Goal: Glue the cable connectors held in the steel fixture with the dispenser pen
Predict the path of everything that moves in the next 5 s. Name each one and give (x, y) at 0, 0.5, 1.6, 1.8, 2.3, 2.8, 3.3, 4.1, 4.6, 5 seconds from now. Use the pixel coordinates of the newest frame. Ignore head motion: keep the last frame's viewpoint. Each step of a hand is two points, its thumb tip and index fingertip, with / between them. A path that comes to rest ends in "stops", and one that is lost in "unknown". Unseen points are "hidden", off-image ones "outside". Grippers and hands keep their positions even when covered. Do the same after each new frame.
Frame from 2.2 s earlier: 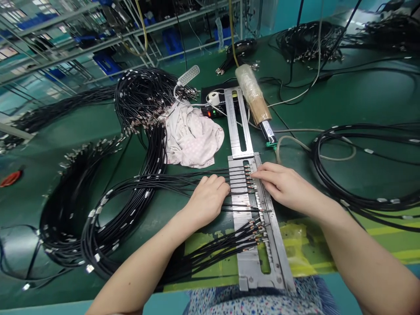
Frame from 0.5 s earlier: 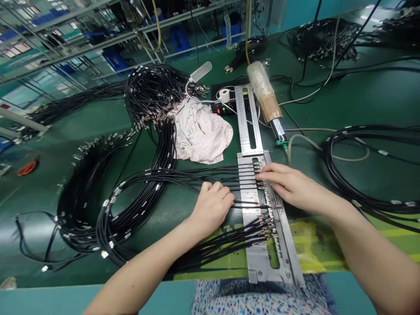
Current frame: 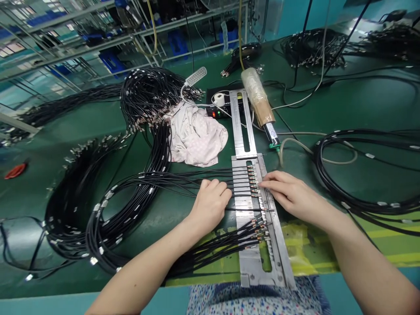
black cable with metal connector: hidden hidden (235, 207) (229, 200) (231, 202) (231, 201) (236, 201) (236, 199) hidden hidden
black cable with metal connector: hidden hidden hidden hidden hidden hidden hidden hidden (233, 221) (237, 202)
left hand: (225, 194)/(224, 202) (228, 198)/(231, 198) (228, 207)/(230, 208) (219, 197)/(220, 204) (216, 202)/(220, 210) (220, 199)/(221, 210) (227, 206)/(236, 198) (225, 211)/(237, 201) (228, 222)/(230, 226) (230, 205)/(230, 211)
right hand: (273, 188)/(258, 186) (270, 198)/(251, 196) (277, 185)/(259, 181) (277, 185)/(259, 181) (275, 191)/(257, 187) (271, 197)/(255, 201) (267, 197)/(259, 203) (259, 203)/(250, 204) (271, 195)/(253, 193) (272, 195)/(255, 195)

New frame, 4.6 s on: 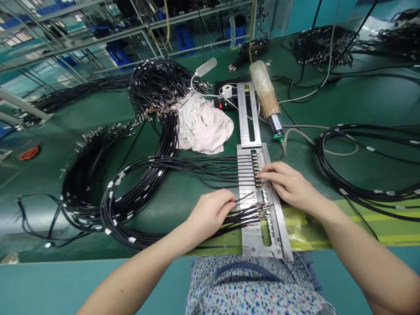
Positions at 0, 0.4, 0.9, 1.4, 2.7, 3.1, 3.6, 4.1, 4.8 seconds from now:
black cable with metal connector: (238, 200) (241, 186) (243, 186) (246, 187) hidden hidden hidden hidden hidden
black cable with metal connector: hidden hidden hidden hidden (236, 202) (240, 190) (241, 190) (242, 192) hidden
left hand: (233, 201)/(234, 205) (235, 188)/(235, 193) (233, 187)/(235, 194) (234, 189)/(238, 195) (232, 203)/(231, 209) (233, 192)/(234, 199) (230, 194)/(235, 198) (235, 199)/(242, 196) (231, 203)/(234, 208)
right hand: (274, 178)/(257, 177) (275, 178)/(259, 178) (273, 184)/(256, 186) (274, 185)/(256, 187) (276, 193)/(256, 194) (278, 187)/(263, 186) (276, 192)/(258, 193) (264, 195)/(255, 196) (279, 190)/(262, 187)

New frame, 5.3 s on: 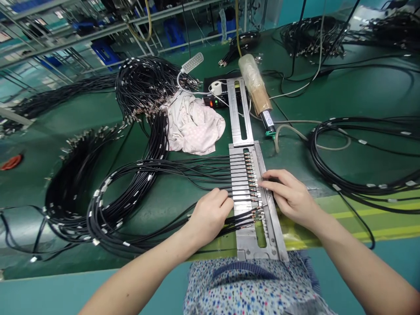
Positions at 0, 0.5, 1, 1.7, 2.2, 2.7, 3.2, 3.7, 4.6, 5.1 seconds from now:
black cable with metal connector: hidden hidden hidden (227, 205) (231, 204) (234, 206) (235, 202) hidden hidden hidden
black cable with metal connector: hidden hidden hidden hidden hidden hidden hidden (232, 215) (237, 207) (236, 208)
left hand: (225, 201)/(225, 211) (229, 203)/(233, 203) (227, 211)/(232, 205) (219, 206)/(218, 212) (215, 206)/(218, 217) (220, 209)/(222, 219) (225, 211)/(236, 204) (226, 217)/(228, 213) (224, 211)/(226, 222) (228, 215)/(240, 210)
right hand: (274, 188)/(258, 185) (261, 199)/(249, 198) (261, 200)/(249, 199) (278, 194)/(259, 191) (277, 196)/(260, 195) (274, 199)/(256, 199) (257, 203)/(248, 206) (271, 197)/(251, 198) (274, 199)/(255, 199) (260, 216)/(252, 212)

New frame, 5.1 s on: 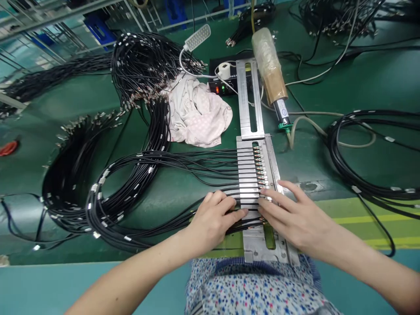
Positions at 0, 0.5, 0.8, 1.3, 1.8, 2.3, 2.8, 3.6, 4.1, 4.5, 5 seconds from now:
black cable with metal connector: hidden hidden (242, 223) (244, 212) (248, 210) (251, 212) (245, 214) hidden hidden hidden hidden
left hand: (235, 214)/(247, 209) (235, 221)/(243, 213) (237, 226)/(234, 229) (236, 214)/(235, 221) (230, 215)/(236, 223) (237, 219)/(241, 225) (234, 225)/(244, 216) (231, 222)/(230, 232) (222, 224)/(225, 235) (226, 220)/(228, 227) (232, 230)/(245, 221)
right hand: (271, 218)/(261, 212) (273, 215)/(259, 212) (293, 217)/(272, 210) (298, 243)/(281, 251) (307, 232)/(290, 235) (282, 222)/(261, 220) (268, 222)/(258, 220) (305, 221)/(282, 215) (309, 228)/(285, 220) (296, 230)/(268, 227) (287, 223)/(261, 228)

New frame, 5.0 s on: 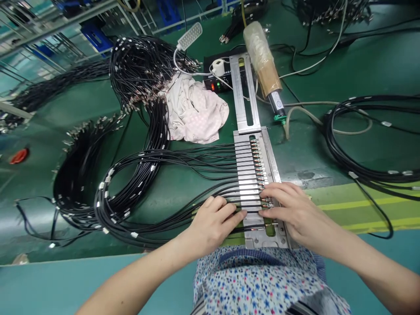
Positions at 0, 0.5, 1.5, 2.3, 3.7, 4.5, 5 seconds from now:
black cable with metal connector: hidden (240, 229) (232, 216) (238, 219) hidden hidden hidden
black cable with metal connector: hidden hidden hidden hidden (243, 232) (253, 226) (249, 221)
left hand: (233, 220)/(245, 211) (232, 230)/(236, 222) (221, 218)/(221, 228) (218, 220)/(226, 229) (232, 235)/(241, 233) (241, 226)/(242, 236) (240, 234)/(250, 224)
right hand: (285, 209)/(260, 216) (287, 210)/(263, 213) (304, 218)/(281, 214) (293, 221)/(267, 218) (300, 218)/(281, 216) (293, 233)/(267, 232) (282, 228)/(259, 229)

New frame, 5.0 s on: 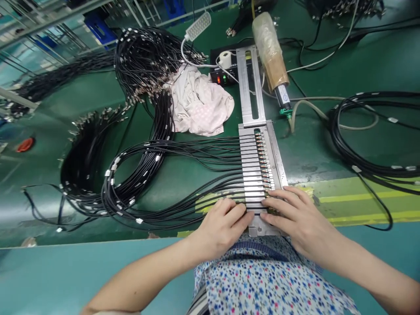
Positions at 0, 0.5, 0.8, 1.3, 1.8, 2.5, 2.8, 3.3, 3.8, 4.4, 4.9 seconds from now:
black dispenser pen with white label and green cap: (282, 94) (282, 94) (282, 94) (282, 94) (276, 139) (357, 103) (327, 88) (367, 108) (353, 134) (346, 138) (346, 137)
tape-wrapped cardboard sleeve: (270, 52) (270, 52) (270, 52) (273, 54) (201, 100) (279, 99) (281, 102) (300, 96) stops
left hand: (244, 222)/(253, 213) (241, 224)/(253, 214) (260, 126)/(268, 124) (297, 72)/(295, 72) (278, 123)/(284, 110) (295, 121)/(306, 121) (280, 123)/(307, 111) (247, 155)/(252, 145) (257, 168)/(251, 144) stops
right hand: (286, 217)/(262, 218) (282, 215)/(263, 218) (308, 212)/(281, 205) (348, 210)/(319, 207) (349, 130)/(302, 96) outside outside (369, 86)/(364, 91) (299, 111)/(313, 106) (289, 119)/(302, 113) (288, 120)/(301, 114)

